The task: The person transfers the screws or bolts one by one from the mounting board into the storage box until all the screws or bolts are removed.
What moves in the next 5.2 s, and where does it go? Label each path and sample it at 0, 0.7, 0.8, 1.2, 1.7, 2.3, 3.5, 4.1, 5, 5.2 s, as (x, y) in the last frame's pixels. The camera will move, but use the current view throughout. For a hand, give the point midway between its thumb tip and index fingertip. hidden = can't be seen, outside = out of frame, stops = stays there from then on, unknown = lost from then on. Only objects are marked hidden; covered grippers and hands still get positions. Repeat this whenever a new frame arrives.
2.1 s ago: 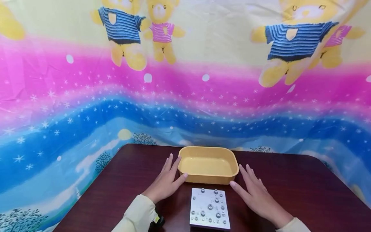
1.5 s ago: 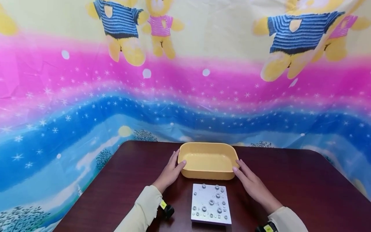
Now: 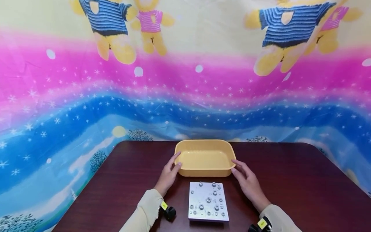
silver bolt: (219, 188) (219, 188) (219, 188) (219, 188) (219, 188) (219, 188) (219, 187) (219, 184) (220, 158) (215, 159)
right hand: (234, 165) (234, 167) (234, 168) (234, 170) (234, 171) (231, 179) (220, 187) (223, 182) (221, 157) (217, 157)

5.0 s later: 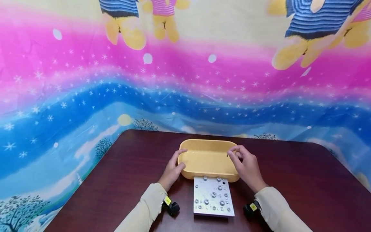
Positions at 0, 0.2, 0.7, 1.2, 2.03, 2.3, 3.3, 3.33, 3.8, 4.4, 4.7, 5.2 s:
silver bolt: (228, 155) (224, 155) (223, 155) (225, 155) (219, 171) hidden hidden hidden hidden hidden hidden hidden
right hand: (231, 153) (225, 153) (224, 154) (225, 154) (223, 153) (224, 152) (231, 185) (232, 186) (233, 194) (231, 198) stops

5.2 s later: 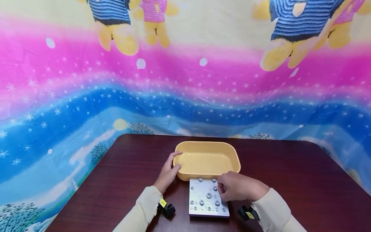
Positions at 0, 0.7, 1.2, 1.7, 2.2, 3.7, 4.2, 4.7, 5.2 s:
silver bolt: (221, 195) (221, 195) (221, 195) (221, 195) (221, 194) (216, 163) (218, 159) stops
right hand: (224, 198) (225, 196) (225, 194) (225, 194) (223, 191) (219, 164) (222, 160) stops

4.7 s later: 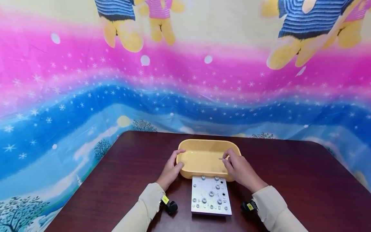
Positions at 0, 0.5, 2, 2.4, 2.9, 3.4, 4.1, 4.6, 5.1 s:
right hand: (225, 161) (225, 161) (224, 159) (224, 159) (223, 159) (223, 171) (227, 193) (230, 204) (230, 209)

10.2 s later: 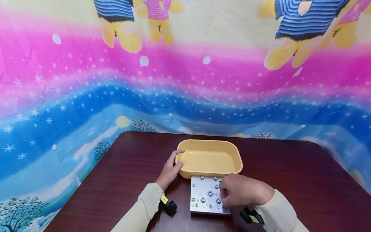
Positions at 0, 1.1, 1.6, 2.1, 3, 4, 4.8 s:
silver bolt: (224, 207) (219, 191) (212, 167) (211, 157) (213, 155) (213, 162) (212, 162)
right hand: (229, 203) (224, 187) (219, 168) (218, 157) stops

